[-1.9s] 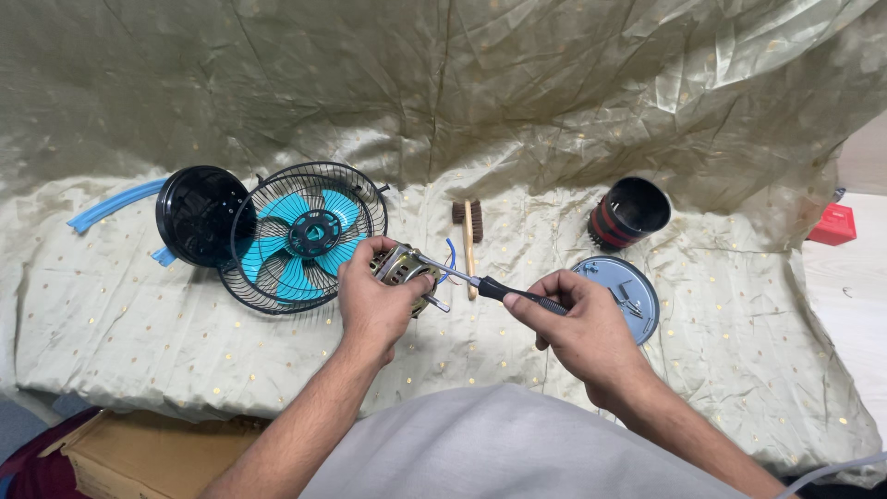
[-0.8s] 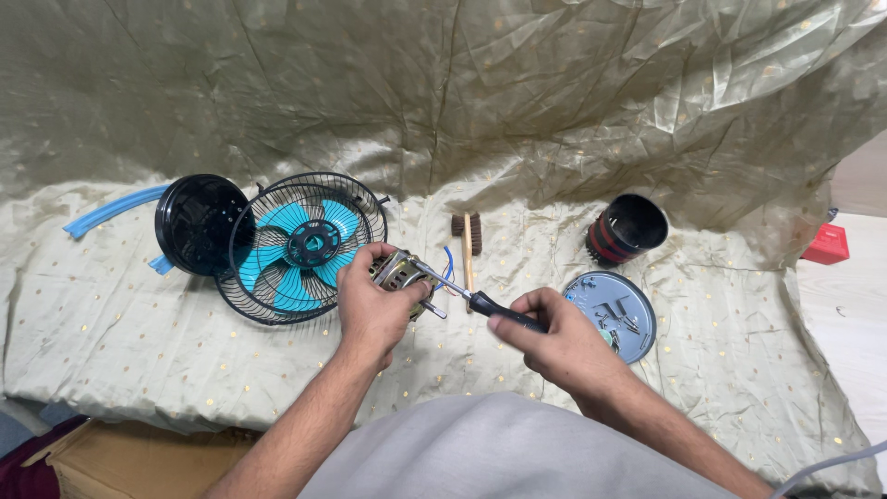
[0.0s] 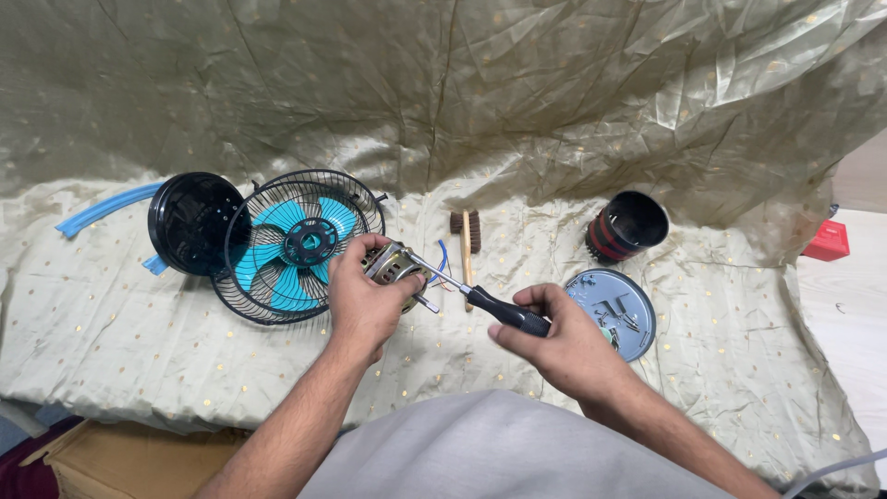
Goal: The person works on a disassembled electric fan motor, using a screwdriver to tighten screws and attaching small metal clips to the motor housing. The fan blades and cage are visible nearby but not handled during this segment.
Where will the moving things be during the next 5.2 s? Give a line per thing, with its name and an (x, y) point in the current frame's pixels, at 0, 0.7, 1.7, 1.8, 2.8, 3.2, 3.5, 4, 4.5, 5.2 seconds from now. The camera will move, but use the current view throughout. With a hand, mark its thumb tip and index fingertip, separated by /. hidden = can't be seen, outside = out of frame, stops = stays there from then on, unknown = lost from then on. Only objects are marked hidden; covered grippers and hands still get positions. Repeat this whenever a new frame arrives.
right hand: (498, 319)/(507, 317) (498, 309)/(504, 332) (498, 315)/(510, 322) (502, 305)/(511, 326) (492, 313)/(510, 304) (489, 321)/(512, 310) (491, 296)/(497, 318) (488, 319)/(507, 307) (480, 323)/(493, 314) (487, 315)/(499, 301)

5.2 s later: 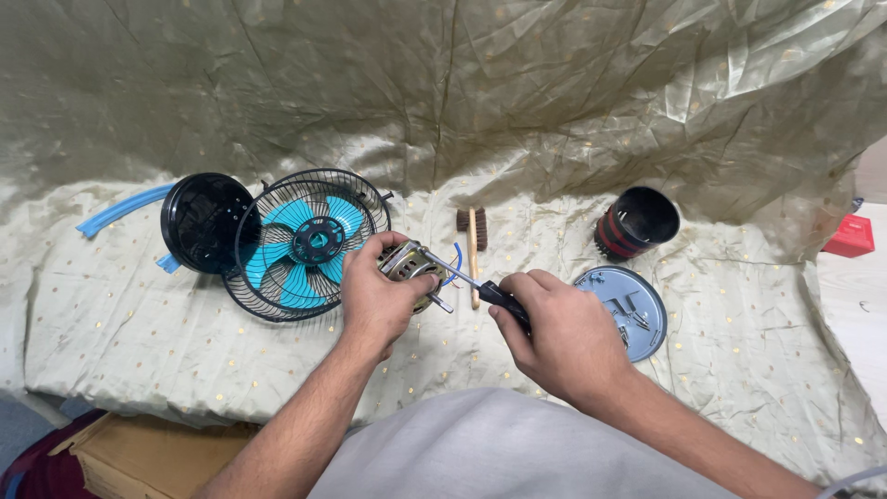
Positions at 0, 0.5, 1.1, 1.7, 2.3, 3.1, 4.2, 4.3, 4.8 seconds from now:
metal fan motor with wires: (410, 269) (407, 270) (420, 276) (437, 259) (459, 273) (414, 314) (422, 309) (423, 306) (431, 305)
black-handled screwdriver: (489, 291) (490, 301) (486, 299) (529, 240) (548, 236) (531, 319) (513, 331) stops
small blue plastic piece: hidden hidden hidden hidden (583, 293) (583, 293) (576, 309) (575, 310) (582, 306)
left hand: (433, 284)/(405, 244) (430, 285)/(404, 244) (441, 291)/(415, 250) (422, 245)/(417, 241) (444, 252)/(427, 250) (424, 300)/(402, 297) (446, 315)/(401, 272) (447, 311)/(406, 271) (452, 315)/(428, 263)
right hand: (496, 316)/(509, 302) (490, 318)/(501, 300) (491, 307)/(500, 335) (481, 273)/(503, 278) (481, 282)/(514, 269) (513, 347)/(531, 343) (568, 317)/(586, 315) (568, 319)/(585, 319) (586, 298)/(596, 297)

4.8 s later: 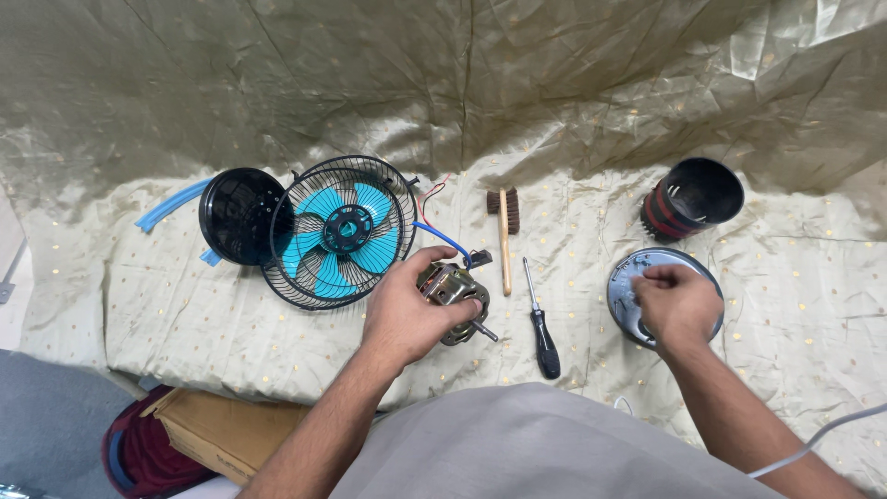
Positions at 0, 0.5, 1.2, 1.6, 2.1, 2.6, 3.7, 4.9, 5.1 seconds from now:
metal fan motor with wires: (453, 298) (461, 296) (470, 308) (468, 302) (473, 297) (481, 304) (485, 290) (496, 266) (492, 270)
small metal screw: (638, 281) (466, 279) (471, 284) (470, 281) (469, 277) (488, 282) (486, 275) (496, 255) (491, 260)
left hand: (475, 309)/(450, 252) (482, 302)/(463, 259) (493, 325)/(477, 266) (484, 322)/(474, 258) (490, 333)/(480, 265) (496, 343)/(495, 270) (499, 346)/(492, 254) (485, 277)/(477, 216) (486, 290)/(480, 206)
right hand: (634, 280)/(647, 279) (474, 276)/(482, 273) (480, 287)/(482, 281) (505, 243)/(515, 248) (501, 242)/(481, 234) (506, 242)/(490, 261) (502, 338)/(503, 254) (503, 309)/(522, 235) (501, 318)/(513, 239)

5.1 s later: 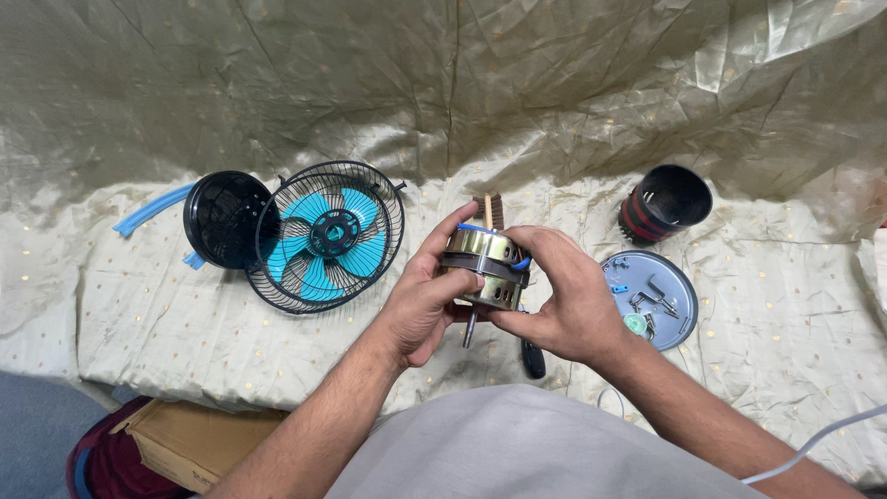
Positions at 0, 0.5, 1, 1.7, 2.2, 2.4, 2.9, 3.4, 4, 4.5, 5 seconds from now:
metal fan motor with wires: (484, 268) (480, 287) (449, 291) (445, 303) (447, 308) (448, 304) (454, 293) (467, 252) (457, 256) stops
small metal screw: (482, 258) (482, 279) (454, 288) hidden hidden hidden hidden hidden hidden hidden hidden
small metal nut: hidden hidden hidden hidden hidden hidden hidden (520, 243) (493, 243) stops
left hand: (478, 286)/(471, 207) (479, 304)/(482, 254) (456, 309)/(448, 264) (456, 318)/(449, 274) (460, 325)/(452, 279) (458, 321)/(450, 276) (472, 313)/(461, 265) (486, 289)/(470, 222) (479, 293)/(464, 227) stops
right hand: (492, 314)/(503, 237) (495, 332)/(493, 251) (606, 303)/(605, 293) (599, 297)/(603, 277) (596, 281)/(602, 279) (599, 282)/(605, 283) (576, 259)/(569, 256) (538, 248)/(521, 239) (507, 255)/(502, 238) (503, 266)/(489, 245) (503, 264)/(501, 239)

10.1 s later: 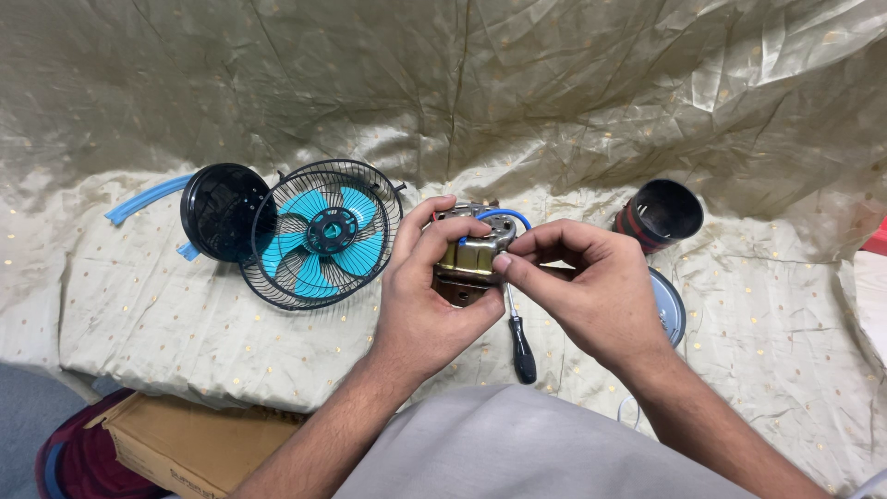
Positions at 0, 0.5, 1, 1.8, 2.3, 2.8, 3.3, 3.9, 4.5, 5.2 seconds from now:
metal fan motor with wires: (470, 258) (468, 255) (469, 253) (468, 249) (486, 274) (495, 268) (493, 269) (475, 295) (436, 292) (434, 284)
black-handled screwdriver: (517, 326) (517, 326) (517, 326) (517, 326) (517, 326) (517, 326) (517, 326) (517, 326) (519, 331) (565, 266)
left hand: (499, 292)/(481, 231) (496, 286)/(477, 226) (497, 284)/(478, 222) (482, 269)/(459, 219) (492, 298)/(482, 229) (505, 317)/(494, 231) (508, 315)/(499, 233) (487, 313)/(470, 261) (447, 297)/(421, 257) (444, 286)/(420, 247)
right hand: (511, 265)/(513, 252) (506, 262)/(511, 248) (510, 250)/(518, 248) (497, 275)/(522, 227) (495, 318)/(503, 240) (506, 310)/(516, 237) (505, 311)/(513, 240) (495, 327)/(498, 251) (507, 347)/(534, 333) (567, 279)/(564, 281)

